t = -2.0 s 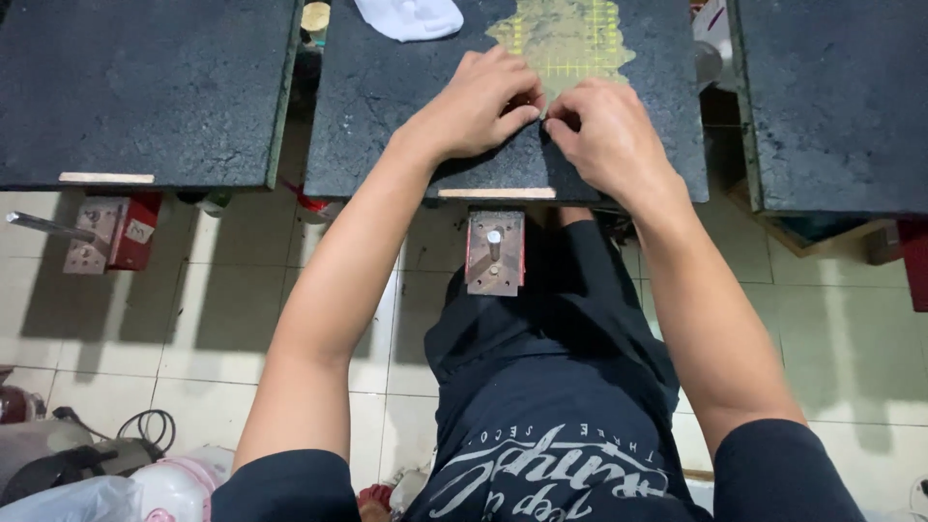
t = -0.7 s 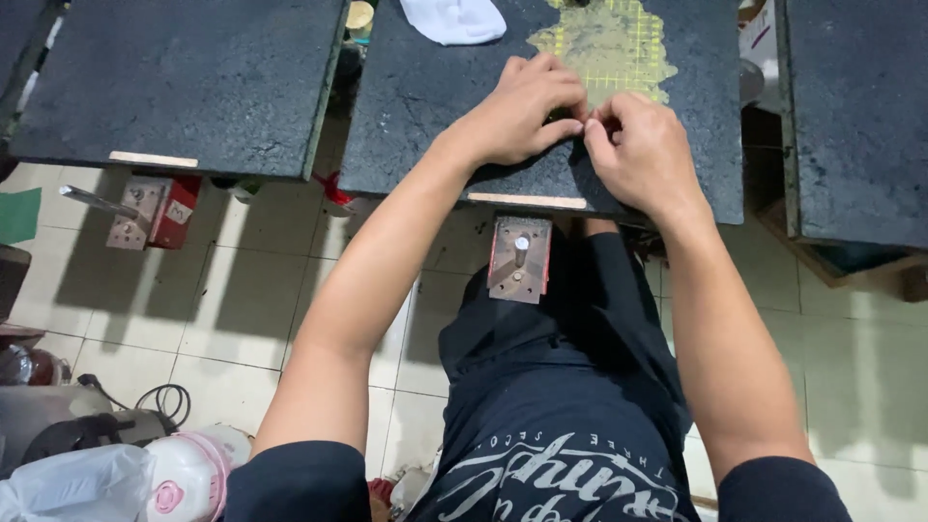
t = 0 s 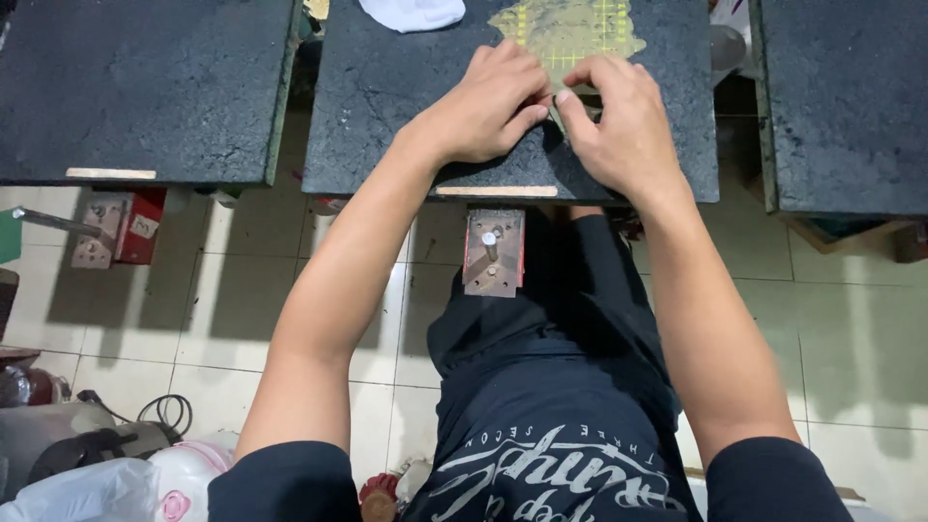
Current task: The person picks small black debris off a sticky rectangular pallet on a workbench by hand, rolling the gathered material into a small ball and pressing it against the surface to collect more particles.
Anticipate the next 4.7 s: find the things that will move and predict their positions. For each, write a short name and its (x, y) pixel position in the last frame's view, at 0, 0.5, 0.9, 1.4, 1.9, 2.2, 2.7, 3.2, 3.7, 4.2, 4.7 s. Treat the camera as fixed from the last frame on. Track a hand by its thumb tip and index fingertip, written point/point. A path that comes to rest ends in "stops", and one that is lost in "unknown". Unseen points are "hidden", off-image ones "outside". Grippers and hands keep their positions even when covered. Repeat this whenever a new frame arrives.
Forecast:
small ball of black debris: (587, 101) (573, 117) (570, 119) (573, 115) (577, 109) (576, 116) (579, 116) (570, 113) (562, 110) (574, 112) (576, 109)
right hand: (567, 95)/(569, 91) (558, 114)/(559, 105) (544, 118)/(558, 110) (549, 112)/(562, 112) (553, 103)/(568, 106) (553, 119)/(562, 108) (557, 112)/(563, 120) (581, 90)/(560, 78) (541, 107)/(547, 116) (548, 108)/(552, 119) (545, 102)/(547, 116)

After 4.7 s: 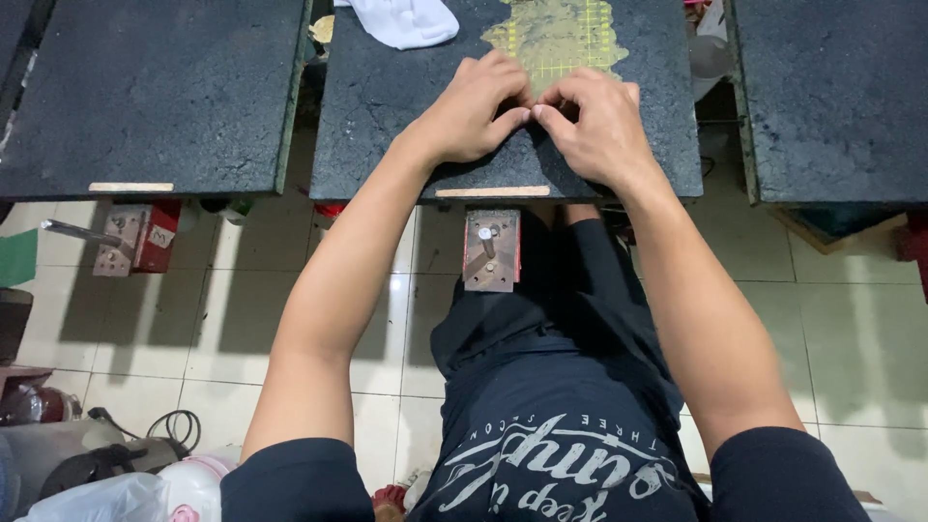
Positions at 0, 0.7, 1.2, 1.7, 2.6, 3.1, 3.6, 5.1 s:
small ball of black debris: (567, 112) (599, 94) (580, 105) (571, 103) (599, 76) (594, 78) (587, 80) (603, 73)
left hand: (531, 112)/(516, 115) (522, 113)/(515, 113) (521, 106)/(514, 109) (519, 103)/(514, 106) (513, 103)/(528, 110) (522, 105)/(522, 109) (516, 109)/(516, 114) (558, 174)/(552, 98)
right hand: (538, 105)/(540, 119) (578, 76)/(565, 73) (563, 90)/(554, 91) (555, 94)/(545, 96) (582, 67)/(582, 80) (576, 68)/(577, 84) (570, 73)/(575, 86) (585, 59)/(584, 77)

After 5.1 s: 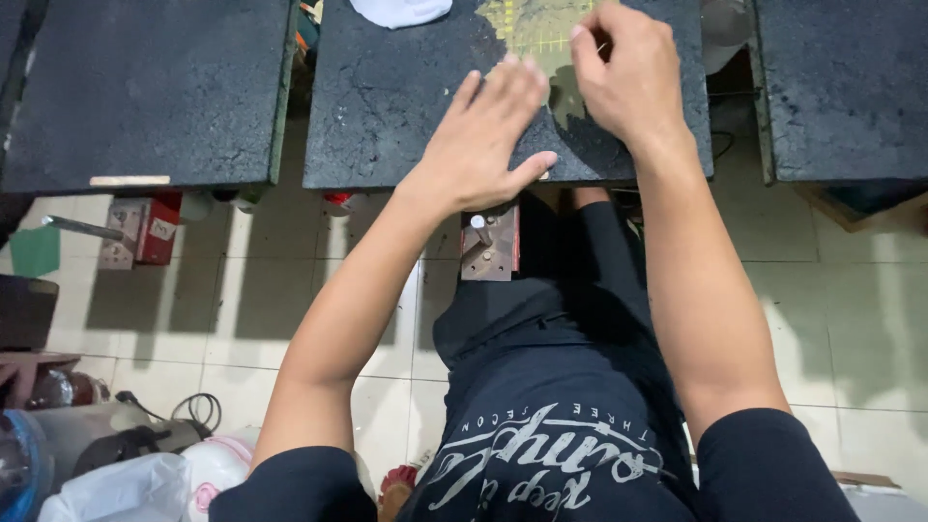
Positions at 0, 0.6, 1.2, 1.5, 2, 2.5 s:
small ball of black debris: (602, 43) (588, 84) (594, 95) stops
left hand: (555, 154)/(547, 73) (539, 145)/(530, 88) (493, 81)/(498, 75) (488, 75)/(487, 80) (486, 68)/(473, 78) (483, 71)/(474, 80)
right hand: (581, 28)/(582, 49) (581, 83)/(574, 70) (574, 91)/(572, 72) (572, 95)/(570, 72) stops

